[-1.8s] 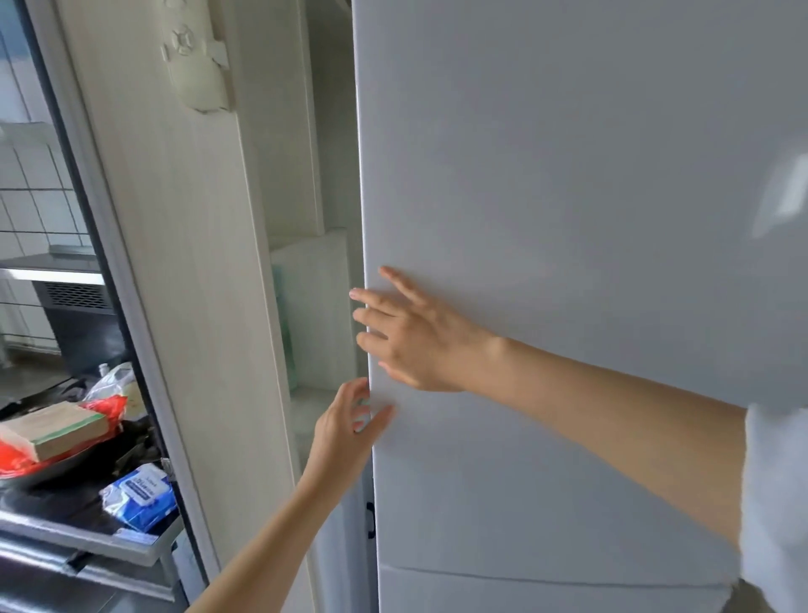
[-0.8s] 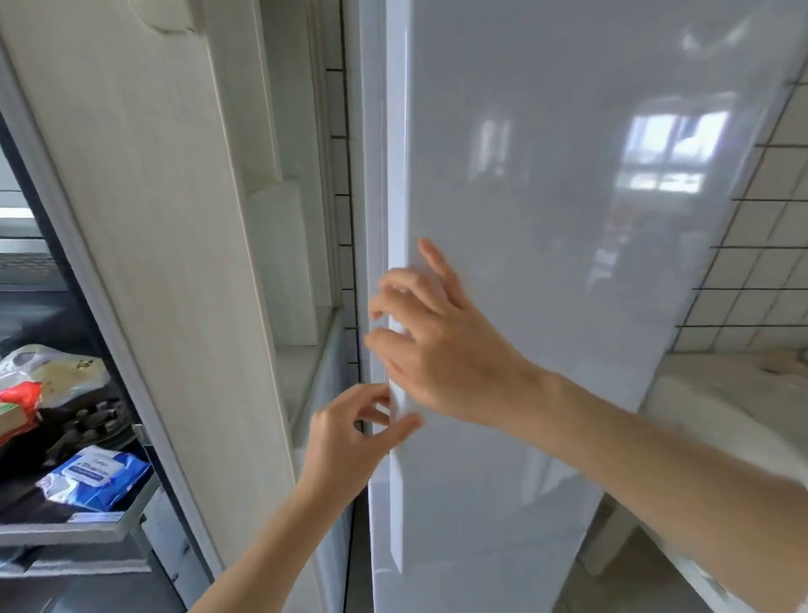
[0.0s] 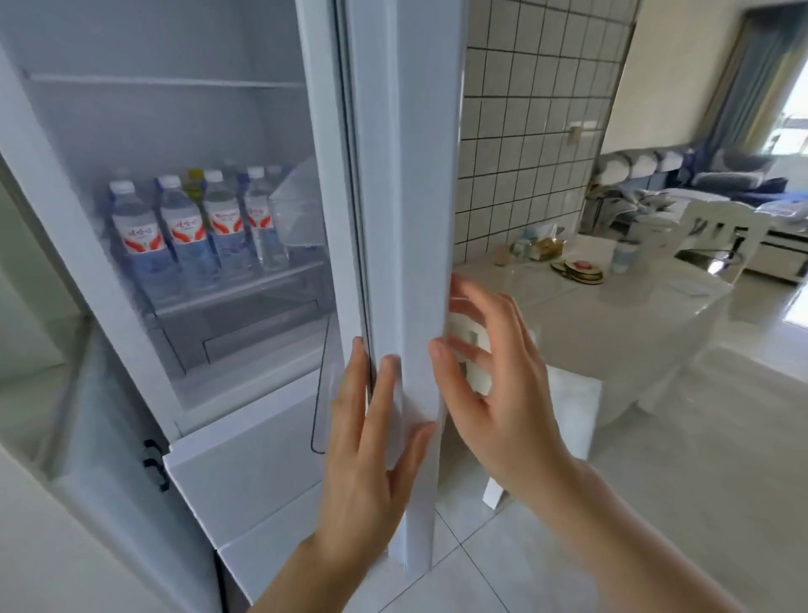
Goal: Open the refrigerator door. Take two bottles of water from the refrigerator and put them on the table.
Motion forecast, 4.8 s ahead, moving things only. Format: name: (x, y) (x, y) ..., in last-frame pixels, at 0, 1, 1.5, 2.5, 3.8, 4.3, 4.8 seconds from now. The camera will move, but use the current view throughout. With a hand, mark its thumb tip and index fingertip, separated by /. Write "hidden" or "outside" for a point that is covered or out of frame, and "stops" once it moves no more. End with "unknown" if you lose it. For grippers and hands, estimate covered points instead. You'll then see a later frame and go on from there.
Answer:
white upper refrigerator door: (385, 240) (514, 204) (501, 190) (366, 264) stops
left hand: (428, 421)/(387, 352) (648, 308)/(667, 258) (650, 294)/(648, 249) (509, 378)/(516, 345) (189, 282)/(160, 261) (177, 255)/(134, 240) (175, 259)/(136, 247)
right hand: (437, 336)/(451, 278) (695, 231)/(690, 211) (678, 210)/(665, 203) (572, 315)/(556, 298) (223, 253)/(227, 236) (178, 253)/(201, 219) (180, 258)/(199, 222)

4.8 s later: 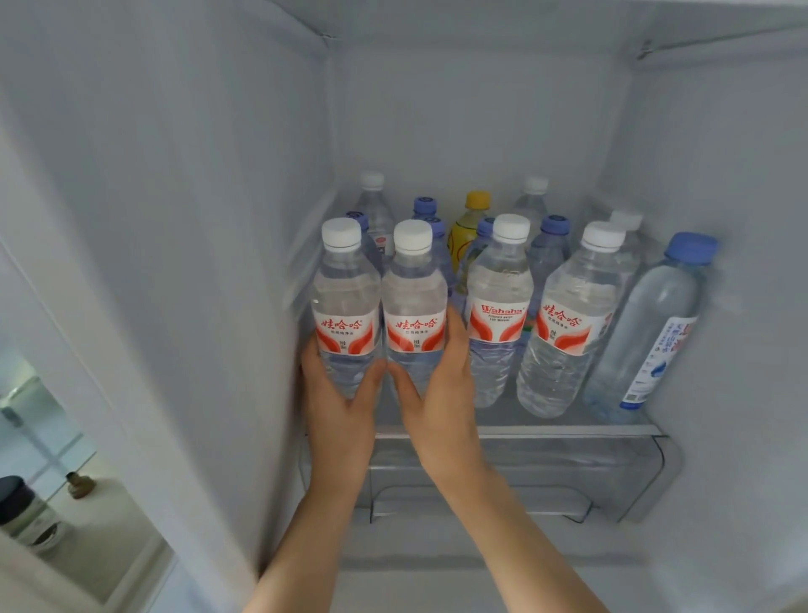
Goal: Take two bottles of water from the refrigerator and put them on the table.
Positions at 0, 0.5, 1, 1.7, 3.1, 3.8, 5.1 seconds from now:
red-label water bottle with white cap: (346, 322) (343, 342) (392, 422) outside hidden hidden outside
red-label water bottle with white cap: (414, 322) (426, 355) (524, 477) hidden hidden hidden outside
left hand: (381, 360)/(335, 322) (389, 379)/(337, 345) (439, 510)/(378, 423) unknown
right hand: (388, 362)/(444, 302) (391, 382)/(446, 318) (445, 530)/(527, 462) unknown

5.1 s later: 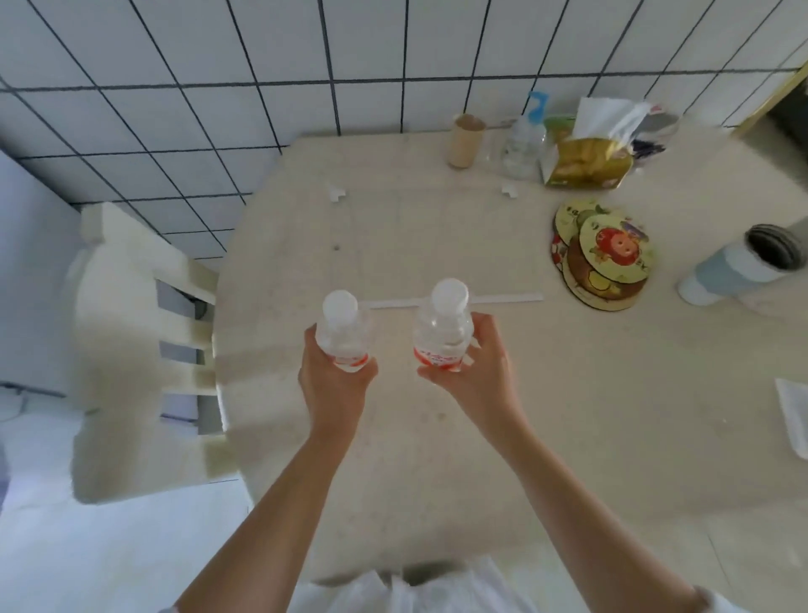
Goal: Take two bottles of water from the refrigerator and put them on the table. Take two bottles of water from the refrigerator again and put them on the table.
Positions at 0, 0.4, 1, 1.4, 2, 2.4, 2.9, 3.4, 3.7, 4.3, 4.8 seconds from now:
red-label water bottle with white cap: (346, 339) (350, 308) (353, 311) (358, 309) (358, 309) (358, 309) hidden hidden hidden hidden hidden
red-label water bottle with white cap: (443, 334) (413, 294) (414, 302) (417, 304) (417, 304) (417, 304) hidden hidden hidden hidden hidden
left hand: (378, 361)/(336, 331) (382, 327)/(337, 308) (384, 326)/(334, 306) (351, 349)/(322, 319) (364, 520)/(363, 503) outside outside outside outside outside outside
right hand: (418, 375)/(453, 329) (399, 330)/(420, 288) (402, 336)/(418, 290) (414, 341)/(433, 303) (444, 496)/(437, 469) outside outside outside outside outside outside

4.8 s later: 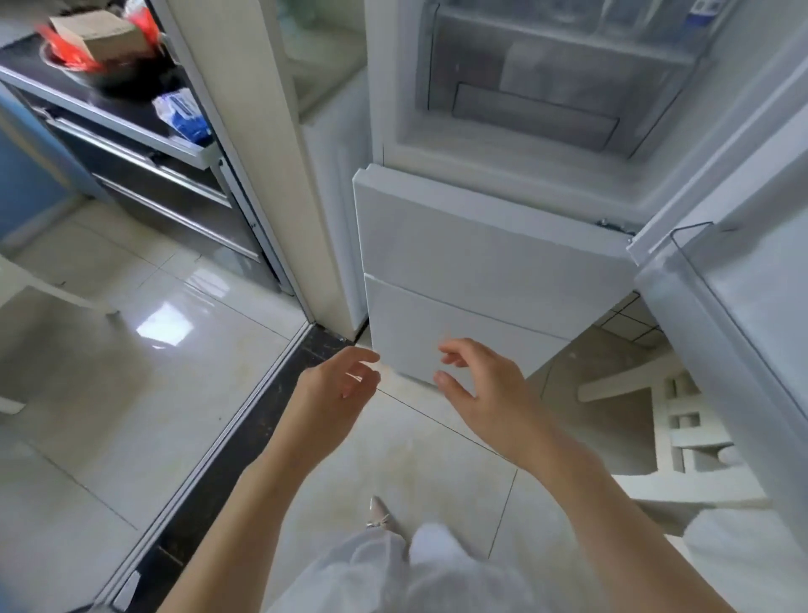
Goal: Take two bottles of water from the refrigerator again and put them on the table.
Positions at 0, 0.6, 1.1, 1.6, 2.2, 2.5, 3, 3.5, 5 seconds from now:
red-label Wahaha bottle with white cap: hidden outside outside outside outside outside outside (449, 141) outside
red-label water bottle with white cap: hidden outside outside outside outside outside outside (525, 179) outside
left hand: (372, 381)/(384, 365) (479, 101)/(491, 89) outside outside outside outside (561, 38)/outside (442, 178)/(448, 136) outside
right hand: (436, 372)/(436, 346) (545, 84)/(554, 72) outside outside outside outside (595, 19)/outside (470, 179)/(535, 188) outside

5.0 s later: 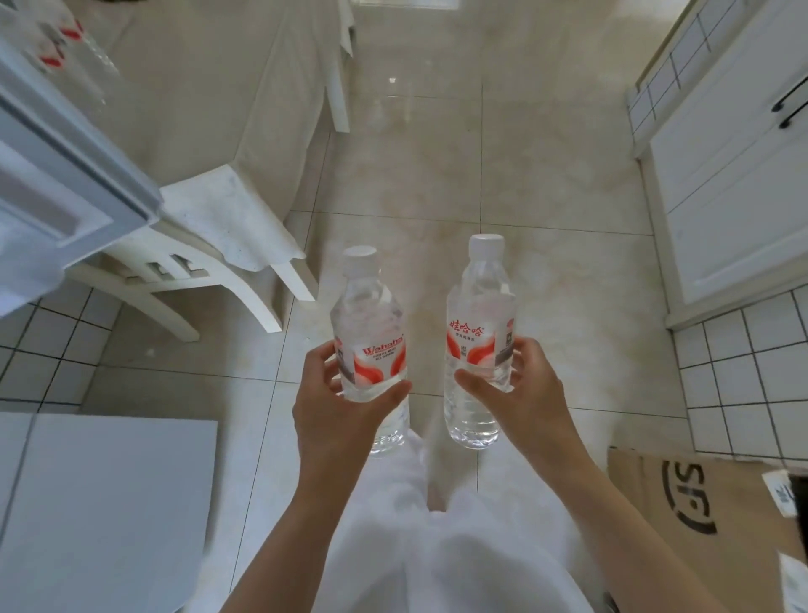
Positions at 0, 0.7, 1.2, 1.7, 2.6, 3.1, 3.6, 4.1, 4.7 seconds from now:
red-label Wahaha bottle with white cap: (371, 351) (348, 90) outside outside outside outside outside (82, 2) outside
red-label water bottle with white cap: (478, 343) (428, 73) outside outside outside outside outside outside outside
left hand: (409, 381)/(349, 342) (379, 123)/(333, 104) (358, 11)/(312, 14) outside/(223, 5) outside (121, 0)/outside (116, 11)/(73, 1) (114, 11)/(74, 20) (123, 6)/(109, 2)
right hand: (457, 374)/(487, 346) (416, 107)/(441, 98) outside outside outside outside outside outside outside

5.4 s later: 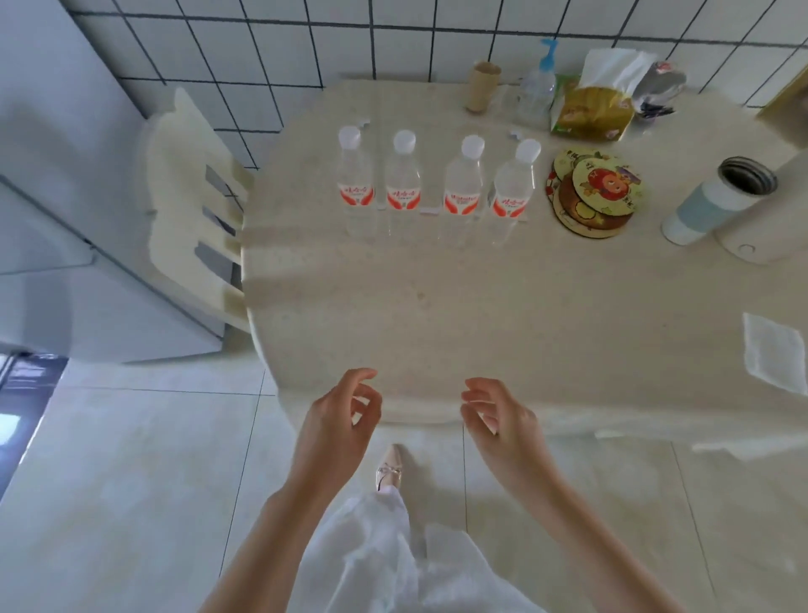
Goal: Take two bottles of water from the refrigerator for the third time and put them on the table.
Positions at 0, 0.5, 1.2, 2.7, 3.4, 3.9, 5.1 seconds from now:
left hand: (373, 399)/(378, 376) outside outside outside outside outside outside
right hand: (464, 409)/(463, 387) outside outside outside outside outside outside

